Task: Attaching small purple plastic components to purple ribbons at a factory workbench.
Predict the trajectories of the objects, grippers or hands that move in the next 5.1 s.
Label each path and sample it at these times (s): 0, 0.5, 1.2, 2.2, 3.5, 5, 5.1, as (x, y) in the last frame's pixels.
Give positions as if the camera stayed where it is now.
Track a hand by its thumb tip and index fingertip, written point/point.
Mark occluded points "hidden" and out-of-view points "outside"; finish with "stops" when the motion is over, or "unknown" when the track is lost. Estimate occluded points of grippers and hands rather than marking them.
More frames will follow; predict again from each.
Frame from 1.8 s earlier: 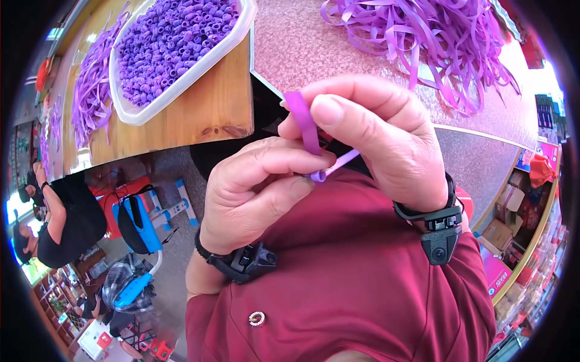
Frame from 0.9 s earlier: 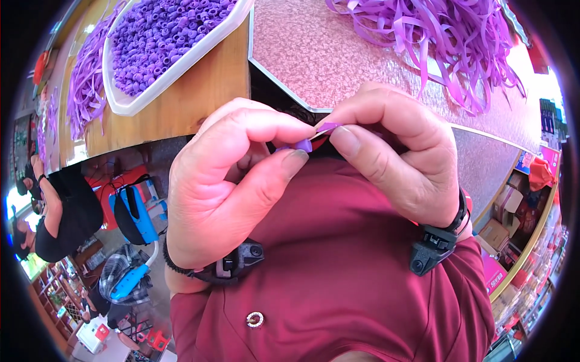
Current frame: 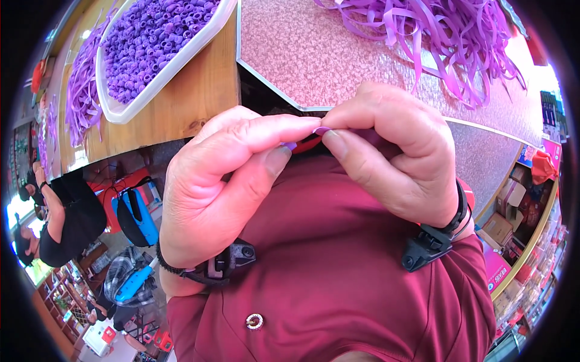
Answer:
purple satin ribbon: (321, 130) (310, 129) hidden (248, 141) (73, 139) hidden hidden
thin metal threading needle: (307, 138) hidden hidden (136, 191) hidden hidden hidden
left hand: (287, 158)/(303, 125) (286, 151)/(294, 122) (278, 161)/(258, 169) (135, 197)/(130, 202) unknown
right hand: (337, 135)/(329, 125) (332, 141)/(326, 131) (328, 154)/(313, 143) (456, 87)/(442, 84) (414, 58)/(403, 50) (389, 75)/(386, 65) (389, 76)/(387, 67)

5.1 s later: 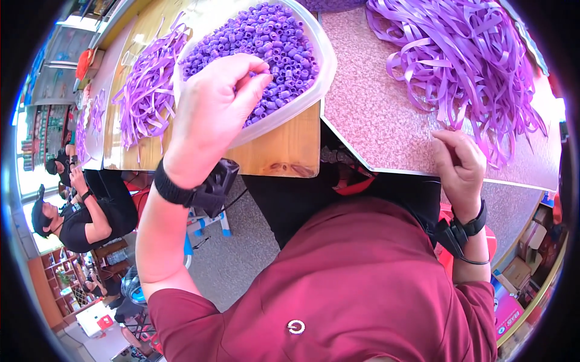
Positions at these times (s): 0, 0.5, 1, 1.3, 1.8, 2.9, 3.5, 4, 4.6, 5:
thin metal threading needle: hidden hidden (364, 196) (373, 195) (371, 191) (305, 190) (281, 191) (299, 193) (385, 194) (402, 204)
purple plastic barrel connector: hidden (353, 164) (390, 186) (394, 188) (388, 187) (300, 196) (276, 198) (292, 198) (368, 202) (387, 210)
small purple plastic cap: hidden hidden hidden hidden hidden hidden hidden hidden (412, 173) (412, 201)
left hand: (260, 80)/(261, 71) (341, 173)/(346, 156) (356, 198)/(360, 186) (358, 200)/(357, 198) (356, 198)/(359, 195) (293, 199)/(294, 191) (274, 202)/(272, 194) (285, 201)/(287, 192) (351, 198)/(355, 186) (371, 211)/(380, 202)
right hand: (438, 144)/(437, 137) (376, 176)/(352, 149) (402, 177)/(382, 183) (408, 178)/(382, 184) (402, 182)/(381, 184) outside outside outside (429, 170)/(394, 158) (425, 200)/(399, 190)

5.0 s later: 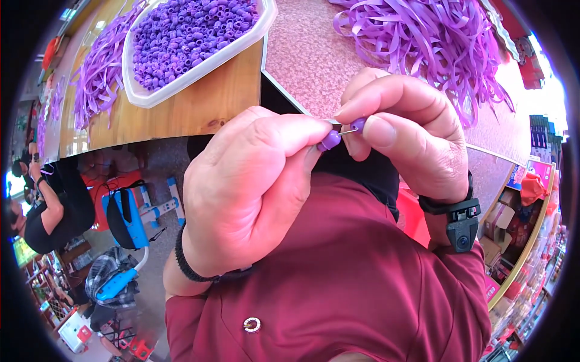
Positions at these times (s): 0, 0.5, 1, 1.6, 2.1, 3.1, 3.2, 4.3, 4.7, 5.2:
purple satin ribbon: hidden hidden hidden hidden hidden (408, 84) (408, 84) (400, 135) (375, 108) (366, 108)
thin metal threading needle: (347, 132) (341, 131) (316, 128) (291, 126) (232, 149) hidden hidden (363, 178) (311, 156) (320, 158)
purple plastic barrel connector: (329, 140) (326, 139) (324, 141) (281, 137) (227, 156) (304, 153) (304, 154) (356, 188) (305, 170) (306, 171)
small purple plastic cap: (359, 126) (360, 127) (341, 133) hidden hidden hidden hidden (357, 187) (306, 168) (311, 169)
left hand: (309, 145)/(318, 128) (305, 142)/(315, 127) (303, 148)/(315, 131) (270, 145)/(277, 122) (222, 165)/(225, 151) (296, 159)/(309, 138) (298, 160)/(311, 139) (348, 194)/(358, 170) (296, 178)/(305, 155) (298, 181)/(311, 156)
right hand: (375, 122)/(341, 116) (373, 128)/(344, 119) (351, 143)/(333, 121) (353, 18)/(338, 4) outside (400, 132)/(406, 111) (398, 135)/(403, 116) (434, 152)/(418, 119) (406, 128)/(402, 99) (321, 182)/(299, 148)

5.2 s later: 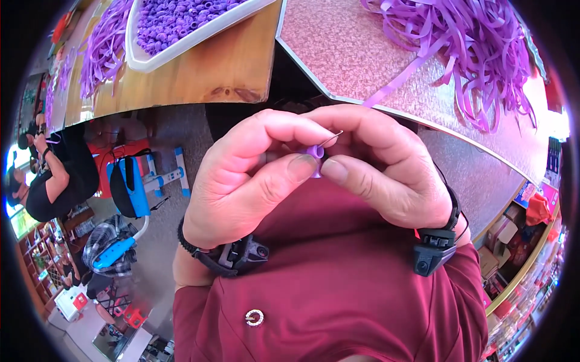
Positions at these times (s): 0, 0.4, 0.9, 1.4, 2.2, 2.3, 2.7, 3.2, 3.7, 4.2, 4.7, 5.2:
purple satin ribbon: (390, 88) (394, 82) (381, 82) (377, 84) (372, 73) (372, 74) (371, 73) (366, 73) (365, 92) (319, 96) (283, 130) (308, 139)
thin metal threading needle: (331, 138) (334, 132) (348, 152) hidden hidden hidden hidden hidden (290, 168) (177, 169) (203, 174) hidden
purple plastic barrel connector: (312, 153) (314, 145) (328, 157) (329, 160) (323, 154) (322, 154) (320, 151) (324, 162) hidden hidden hidden (277, 141)
small purple plastic cap: (318, 151) (322, 144) (333, 155) hidden hidden hidden (333, 148) (337, 162) hidden hidden hidden (295, 139)
left hand: (301, 164)/(320, 136) (309, 161)/(324, 132) (332, 168)/(332, 121) (326, 172)/(343, 143) (320, 156)/(341, 135) (317, 155)/(335, 133) (316, 161)/(317, 128) (312, 169)/(290, 173) (274, 177)/(258, 179) (175, 175)/(164, 180) (198, 185)/(188, 185) (254, 161)/(261, 130)
right hand: (329, 168)/(308, 125) (355, 150)/(341, 120) (380, 150)/(376, 121) (372, 158)/(371, 130) (361, 154)/(361, 144) (359, 156)/(359, 143) (360, 156)/(359, 144) (346, 181)/(340, 140) (365, 154)/(354, 147) (493, 65)/(472, 45) (330, 154)/(313, 108) (292, 165)/(257, 104)

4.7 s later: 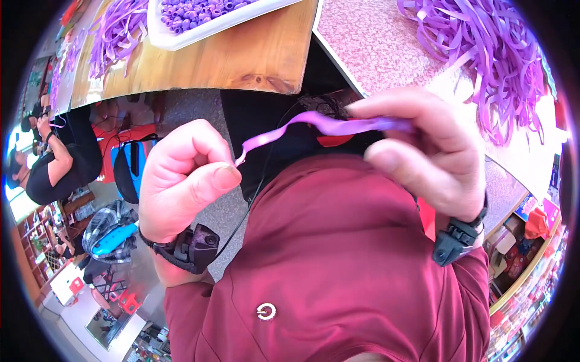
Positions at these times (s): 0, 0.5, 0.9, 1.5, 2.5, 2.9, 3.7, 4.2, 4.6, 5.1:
purple satin ribbon: (331, 125) (352, 135) (135, 20) (61, 44) hidden hidden hidden hidden hidden hidden
thin metal threading needle: (237, 163) hidden hidden hidden hidden outside (342, 50) (363, 71) (384, 103) (349, 106)
purple plastic barrel connector: hidden (324, 135) (57, 64) hidden hidden hidden hidden hidden hidden hidden
purple plastic barrel connector: hidden hidden hidden hidden hidden hidden (358, 44) (392, 70) (370, 101) (337, 114)
left hand: (232, 174)/(217, 173) (296, 153)/(303, 122) unknown
right hand: (376, 154)/(364, 107) (336, 162)/(310, 94) (428, 77)/(421, 43) (424, 63)/(417, 47) (417, 64)/(413, 51) (415, 64)/(410, 49) (381, 31)/(333, 35) (406, 70)/(375, 62) (366, 122)/(362, 89) (366, 129)/(367, 109)

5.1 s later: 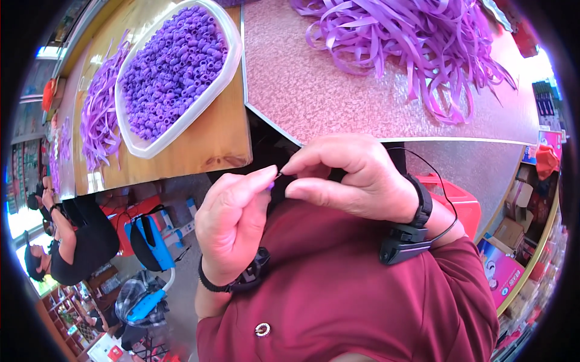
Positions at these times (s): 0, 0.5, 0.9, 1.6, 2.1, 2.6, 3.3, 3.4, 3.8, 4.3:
thin metal threading needle: (278, 176) (290, 195) (253, 194) (244, 200) (310, 189) (314, 196) (312, 222) (307, 224) (289, 212) (263, 206)
purple plastic barrel connector: (271, 186) (281, 202) (247, 201) (239, 206) (294, 201) (298, 208) (294, 225) (289, 227) (274, 218) (254, 214)
small purple plastic cap: hidden hidden hidden hidden (324, 169) (341, 197) hidden hidden hidden (298, 177)
left hand: (262, 192)/(269, 170) (272, 208)/(284, 191) (243, 207)/(249, 191) (235, 214)/(238, 196) (268, 209)/(282, 182) (283, 214)/(294, 186) (303, 223)/(303, 212) (301, 224)/(299, 217) (287, 221)/(289, 215) (249, 218)/(255, 182)
right hand: (297, 189)/(293, 172) outside outside outside (321, 195)/(306, 174) (337, 220)/(315, 200) (321, 221)/(306, 228) (320, 219)/(301, 231) (307, 213)/(290, 238) (306, 156)/(262, 200)

